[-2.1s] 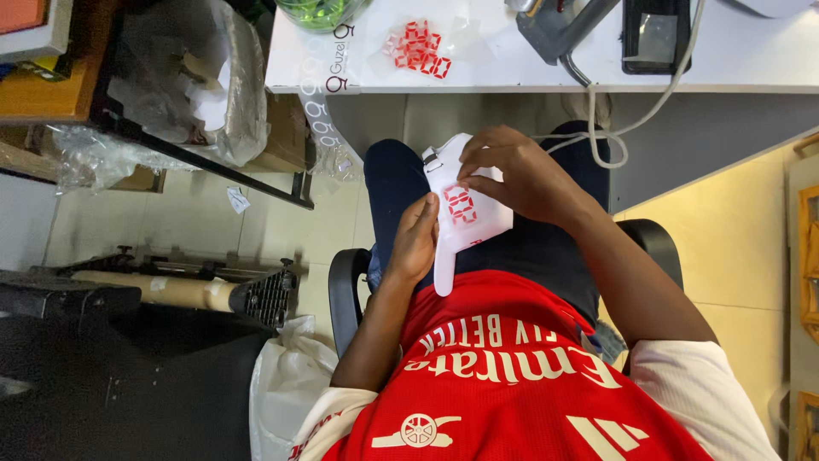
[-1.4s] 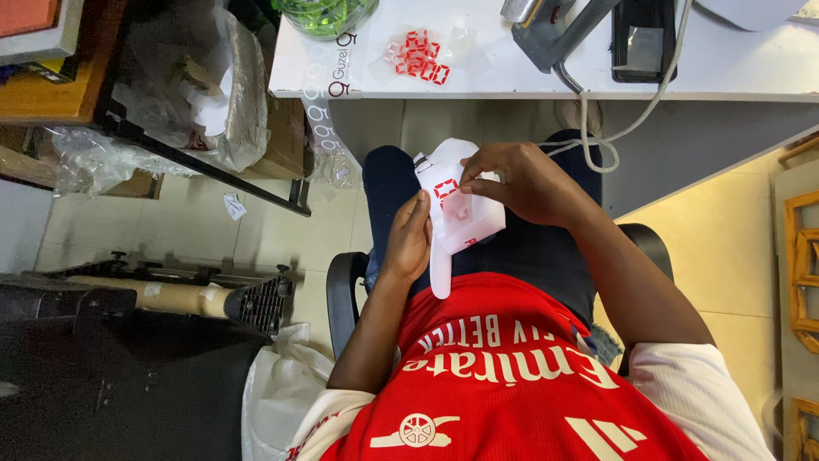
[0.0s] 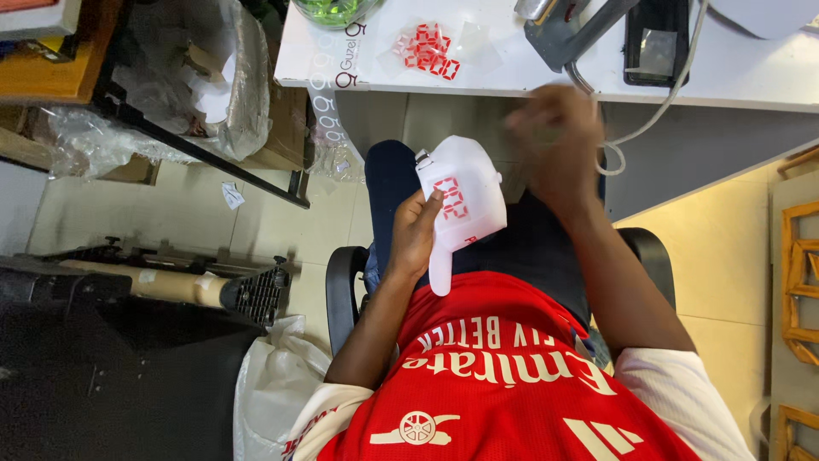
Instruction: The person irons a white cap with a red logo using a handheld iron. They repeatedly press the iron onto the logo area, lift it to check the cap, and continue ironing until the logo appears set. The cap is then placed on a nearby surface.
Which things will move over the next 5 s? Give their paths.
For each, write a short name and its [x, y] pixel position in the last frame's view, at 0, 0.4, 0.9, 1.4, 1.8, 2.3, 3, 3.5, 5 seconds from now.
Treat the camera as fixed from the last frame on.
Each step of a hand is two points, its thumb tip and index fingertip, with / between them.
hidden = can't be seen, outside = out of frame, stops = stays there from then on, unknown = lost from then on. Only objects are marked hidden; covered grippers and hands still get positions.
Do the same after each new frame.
white cap with red lettering: [461, 202] [458, 197] [418, 176] [413, 171] [417, 171] [426, 170] [417, 163] [419, 165] [423, 175]
grey handheld iron: [566, 28] [569, 21] [496, 179] [473, 210] [468, 212] [469, 223] [466, 212] [463, 216] [476, 216]
translucent transfer film piece: [452, 200] [446, 195] [427, 183] [421, 183] [424, 180] [427, 175] [423, 171] [420, 169] [408, 177]
left hand: [440, 193]/[452, 191] [433, 190]/[448, 187] [417, 182]/[431, 183] [404, 188]/[426, 185] [380, 189]/[422, 166] [372, 195]/[422, 169] [375, 195]/[416, 169] [370, 193]/[415, 165] [394, 193]/[408, 177]
right hand: [514, 122]/[531, 104] [584, 7]/[588, 15] [526, 190]/[546, 177] [486, 215]/[505, 203] [482, 223]/[499, 210] [476, 233]/[496, 218] [476, 221]/[497, 213] [472, 229]/[491, 215] [484, 231]/[501, 216]

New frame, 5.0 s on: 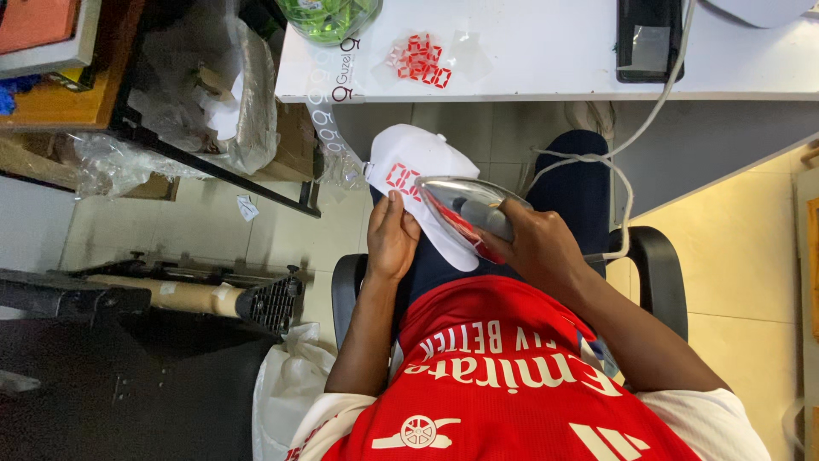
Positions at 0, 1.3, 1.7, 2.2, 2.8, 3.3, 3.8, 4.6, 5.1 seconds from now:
white cap with red lettering: [421, 179] [415, 179] [408, 174] [412, 173] [417, 172] [421, 182] [422, 182] [437, 196] [448, 197]
grey handheld iron: [471, 218] [459, 225] [460, 214] [463, 213] [462, 218] [475, 223] [477, 222] [579, 3] [570, 8]
translucent transfer film piece: [406, 182] [415, 180] [409, 192] [408, 190] [410, 189] [411, 188] [410, 185] [418, 191] [429, 189]
left hand: [393, 198]/[407, 181] [378, 196]/[413, 169] [383, 198]/[415, 222] [399, 197]/[420, 212] [403, 192]/[424, 184] [393, 189]/[410, 178] [385, 190]/[404, 169] [391, 190]/[415, 170] [403, 187]/[426, 168]
right hand: [479, 232]/[496, 216] [468, 237]/[484, 221] [472, 228]/[493, 215] [463, 227]/[485, 213] [474, 228]/[493, 214] [482, 234]/[502, 220] [480, 248]/[495, 228] [592, 5]/outside [587, 5]/outside

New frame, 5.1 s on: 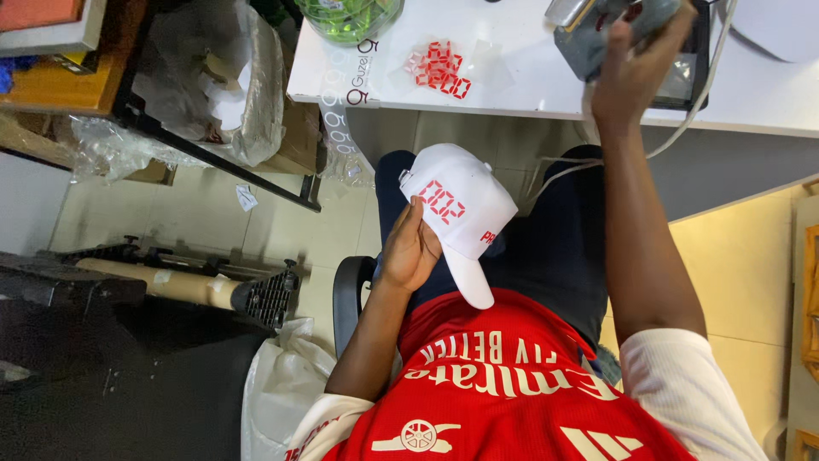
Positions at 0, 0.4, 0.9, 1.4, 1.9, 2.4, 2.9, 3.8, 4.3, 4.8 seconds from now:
white cap with red lettering: [459, 211] [460, 218] [470, 220] [452, 201] [456, 198] [450, 196] [442, 191] [439, 207] [452, 213] [448, 208]
grey handheld iron: [601, 32] [618, 49] stops
translucent transfer film piece: [442, 202] [453, 203] [515, 189] [468, 145] [464, 135] [455, 143] hidden hidden [448, 128] [493, 78]
left hand: [415, 199]/[439, 180] [423, 197]/[450, 183] [416, 201]/[458, 189] [450, 234]/[478, 212] [453, 216]/[474, 199] [430, 217]/[461, 197] [455, 232]/[490, 215] [410, 241]/[464, 206] [419, 223]/[449, 207] [390, 208]/[414, 182]
right hand: [620, 31]/[646, 8] [471, 240]/[469, 206] [500, 199]/[506, 193] [484, 153]/[478, 153] [489, 134]/[488, 136] [479, 143]/[478, 150] [468, 171]/[466, 169] [453, 175]/[454, 174] [470, 129]/[476, 131] [500, 92]/[507, 84]

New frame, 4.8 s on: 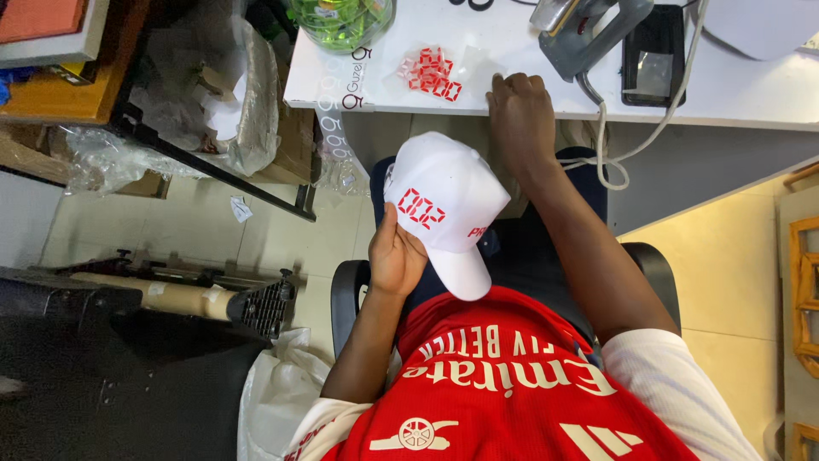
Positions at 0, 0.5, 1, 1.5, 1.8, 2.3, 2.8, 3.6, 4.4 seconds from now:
white cap with red lettering: [444, 205] [414, 152] [451, 141] [455, 167] [454, 181] [401, 160] [134, 230] outside outside
left hand: [388, 206]/[411, 181] [349, 171]/[375, 142] [341, 154]/[325, 108] [435, 202]/[423, 154] [417, 202]/[427, 193] [297, 171]/[312, 111] [76, 303]/[53, 244] outside outside
right hand: [491, 95]/[497, 87] [497, 190]/[478, 185] [498, 206]/[508, 186] [493, 195]/[513, 190] [482, 207]/[496, 150] [455, 126]/[460, 74] [207, 184]/[198, 128] outside outside

